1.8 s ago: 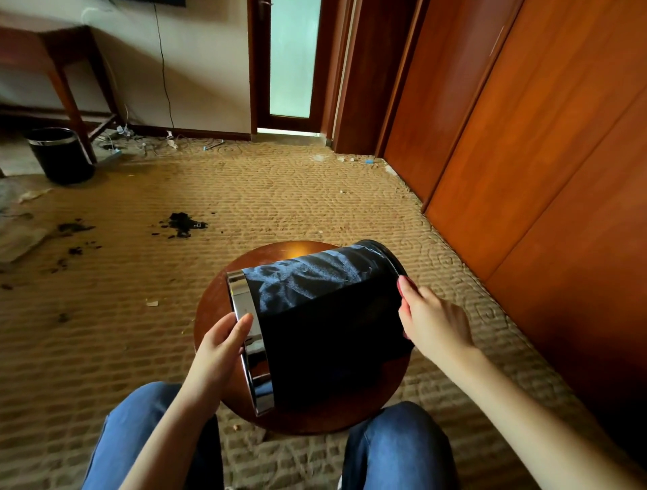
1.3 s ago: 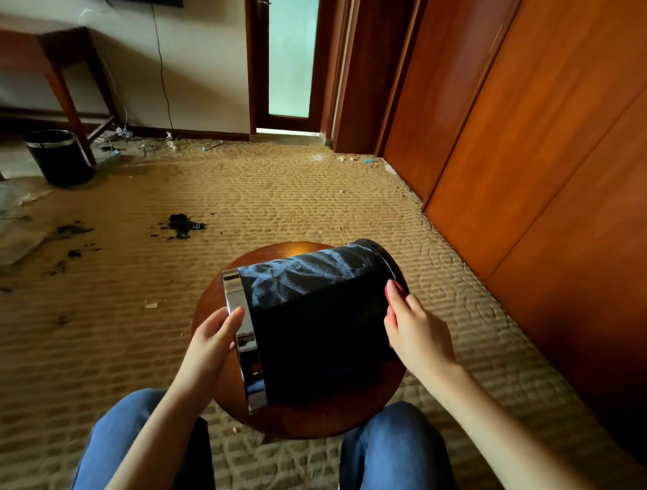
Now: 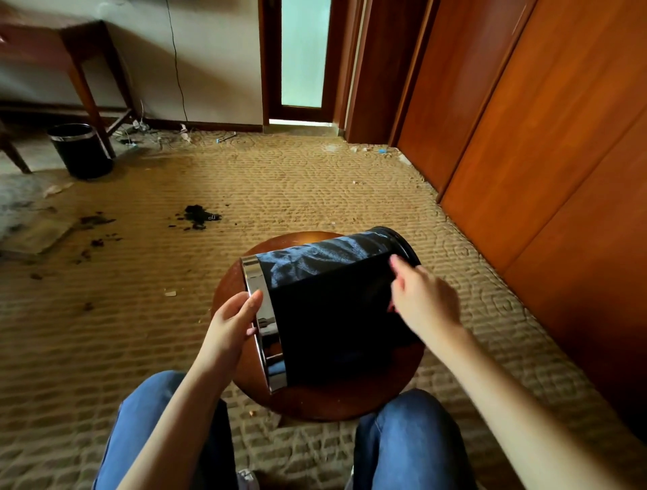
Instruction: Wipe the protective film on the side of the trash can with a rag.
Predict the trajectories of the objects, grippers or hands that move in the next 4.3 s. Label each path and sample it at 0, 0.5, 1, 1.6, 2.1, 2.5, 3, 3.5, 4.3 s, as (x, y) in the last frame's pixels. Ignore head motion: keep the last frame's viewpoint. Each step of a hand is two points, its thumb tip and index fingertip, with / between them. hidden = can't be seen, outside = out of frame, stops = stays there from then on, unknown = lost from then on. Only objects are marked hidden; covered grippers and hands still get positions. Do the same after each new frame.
red rag: (394, 283) (387, 286) (352, 294) (401, 280) (406, 282) (319, 303) (302, 296) (276, 296) (422, 297)
right hand: (399, 270)/(393, 244) (389, 272)/(380, 246) (356, 286)/(349, 257) (403, 264)/(398, 244) (405, 266)/(398, 246) (320, 295)/(310, 266) (302, 295)/(296, 266) (274, 304)/(269, 270) (418, 283)/(412, 257)

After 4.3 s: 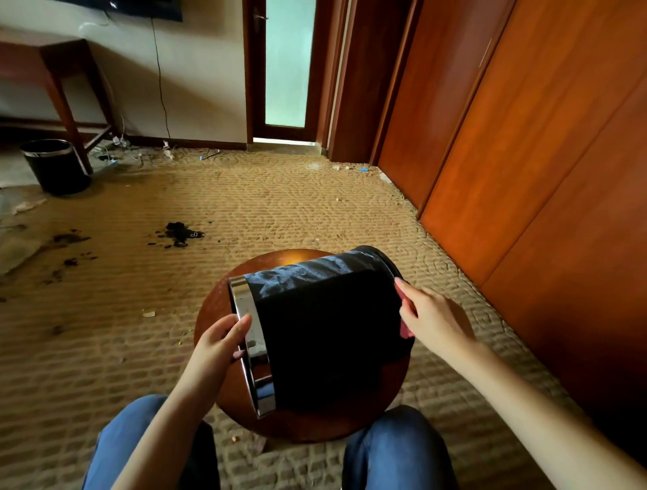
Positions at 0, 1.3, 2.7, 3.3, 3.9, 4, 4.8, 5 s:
red rag: (405, 313) (430, 302) (280, 312) (290, 308) (316, 296) (377, 289) (258, 306) (273, 325)
left hand: (256, 311)/(255, 328) (251, 309)/(256, 324) (256, 301)/(262, 315) (255, 305)/(266, 317) (248, 307)/(266, 313) (250, 307)/(266, 314) (242, 302)/(263, 305) (242, 297)/(264, 301)
right hand: (401, 299)/(395, 274) (422, 279)/(432, 291) (261, 326)/(253, 315) (280, 319)/(281, 317) (327, 312)/(312, 301) (383, 307)/(366, 289) (266, 326)/(252, 313) (277, 342)/(262, 327)

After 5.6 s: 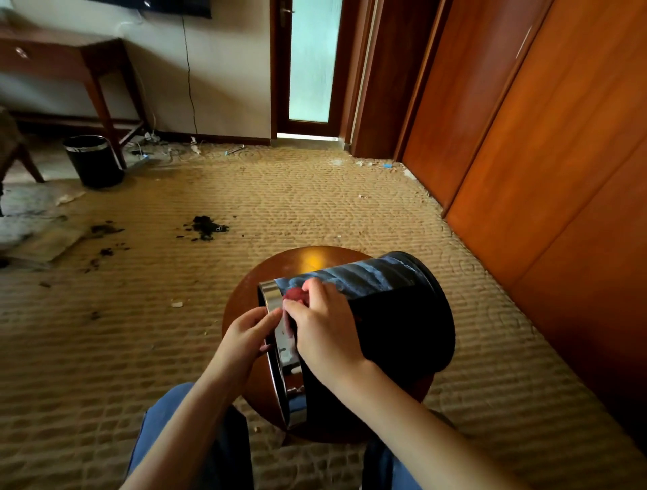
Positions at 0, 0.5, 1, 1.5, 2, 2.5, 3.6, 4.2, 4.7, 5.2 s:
red rag: (295, 298) (298, 298) (292, 296) (306, 311) (327, 299) (337, 299) (318, 304) (419, 277) (420, 293) (423, 286)
left hand: (281, 308)/(285, 321) (279, 307)/(285, 320) (279, 310)/(288, 320) (276, 302)/(288, 309) (275, 303)/(286, 307) (276, 304)/(289, 310) (274, 297)/(285, 306) (282, 306)/(289, 317) (277, 300)/(281, 318) (276, 303)/(293, 313)
right hand: (298, 319)/(294, 314) (299, 308)/(298, 308) (287, 293)/(284, 292) (317, 327)/(310, 322) (330, 327)/(327, 317) (343, 318)/(336, 306) (318, 330)/(316, 312) (422, 301)/(419, 288) (426, 320)/(413, 297) (428, 313)/(414, 290)

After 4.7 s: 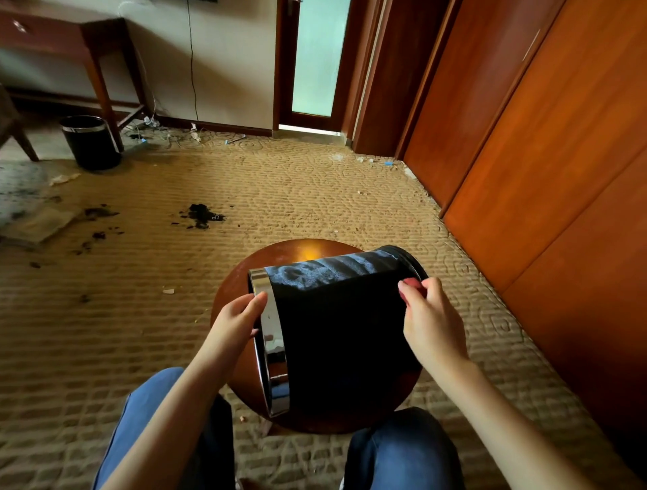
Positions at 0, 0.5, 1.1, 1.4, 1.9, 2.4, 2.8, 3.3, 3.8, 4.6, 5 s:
red rag: (411, 289) (415, 283) (399, 277) (406, 254) (383, 278) (383, 262) (398, 276) (379, 278) (355, 291) (364, 284) (357, 285)
left hand: (266, 289)/(270, 308) (265, 292)/(282, 303) (263, 289)/(281, 300) (267, 302)/(285, 309) (261, 283)/(280, 288) (266, 278)/(281, 288) (275, 304)/(288, 309) (275, 290)/(287, 299) (264, 285)/(282, 292) (270, 306)/(287, 313) (266, 303)/(286, 308)
right hand: (415, 317)/(404, 293) (419, 309)/(406, 286) (410, 320)/(401, 299) (413, 270)/(402, 257) (393, 318)/(383, 297) (390, 308)/(385, 287) (400, 259)/(394, 250) (391, 280)/(383, 272) (378, 319)/(366, 304) (376, 283)/(366, 277) (366, 284)/(357, 279)

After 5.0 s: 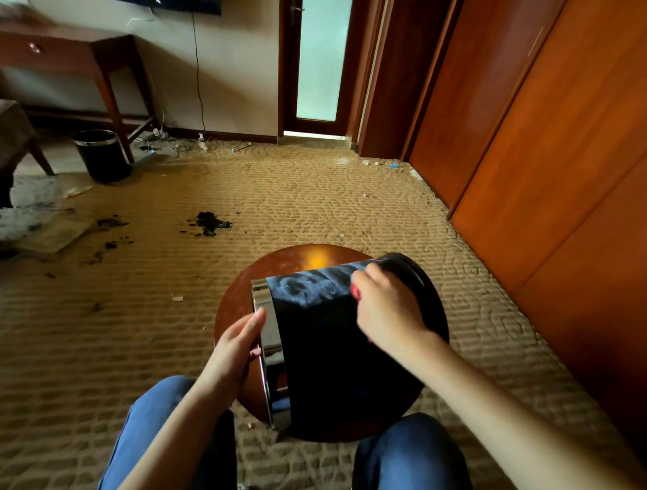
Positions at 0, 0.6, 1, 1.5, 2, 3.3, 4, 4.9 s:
red rag: (357, 291) (347, 289) (405, 270) (315, 315) (290, 333) (302, 331) (308, 330) (409, 319)
left hand: (265, 311)/(286, 315) (271, 298)/(289, 308) (279, 317)/(294, 325) (266, 296)/(287, 300) (266, 299)/(285, 309) (273, 315)/(292, 320) (263, 304)/(285, 310) (264, 310)/(285, 313)
right hand: (366, 290)/(357, 285) (364, 300)/(353, 297) (413, 277)/(402, 272) (330, 316)/(318, 312) (305, 343)/(288, 334) (317, 343)/(296, 338) (320, 349)/(301, 327) (414, 325)/(399, 311)

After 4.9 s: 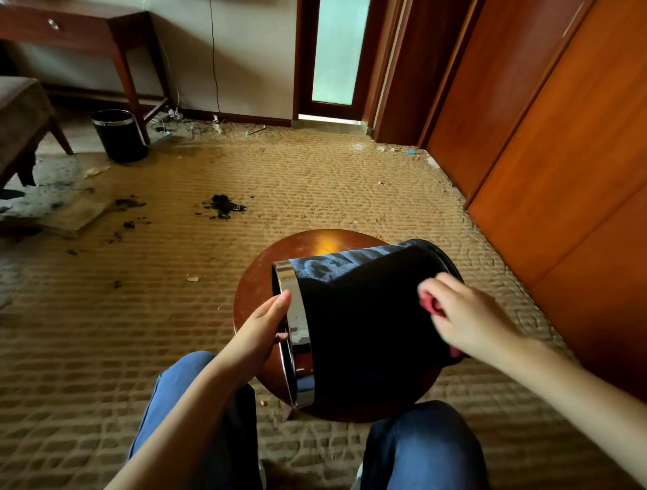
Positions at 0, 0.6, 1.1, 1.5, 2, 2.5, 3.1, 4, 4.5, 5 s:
black trash can with chrome rim: (369, 323) (372, 326) (372, 328) (372, 328) (372, 325) (377, 330) (342, 317) (363, 300) stops
red rag: (432, 306) (453, 289) (385, 305) (455, 295) (451, 296) (479, 312) (430, 279) (430, 274) (435, 280) (354, 294)
left hand: (286, 291)/(306, 296) (288, 303)/(311, 307) (291, 298)/(309, 304) (301, 303)/(308, 307) (292, 305)/(303, 317) (289, 271)/(297, 282) (250, 278)/(269, 283) (288, 245)/(299, 258) (289, 245)/(298, 256) (288, 245)/(300, 253)
right hand: (437, 313)/(422, 297) (462, 301)/(450, 283) (392, 292)/(382, 280) (460, 299)/(447, 280) (472, 319)/(460, 295) (474, 280)/(472, 277) (427, 249)/(424, 249) (433, 284)/(434, 275) (434, 286)/(432, 277) (366, 301)/(361, 289)

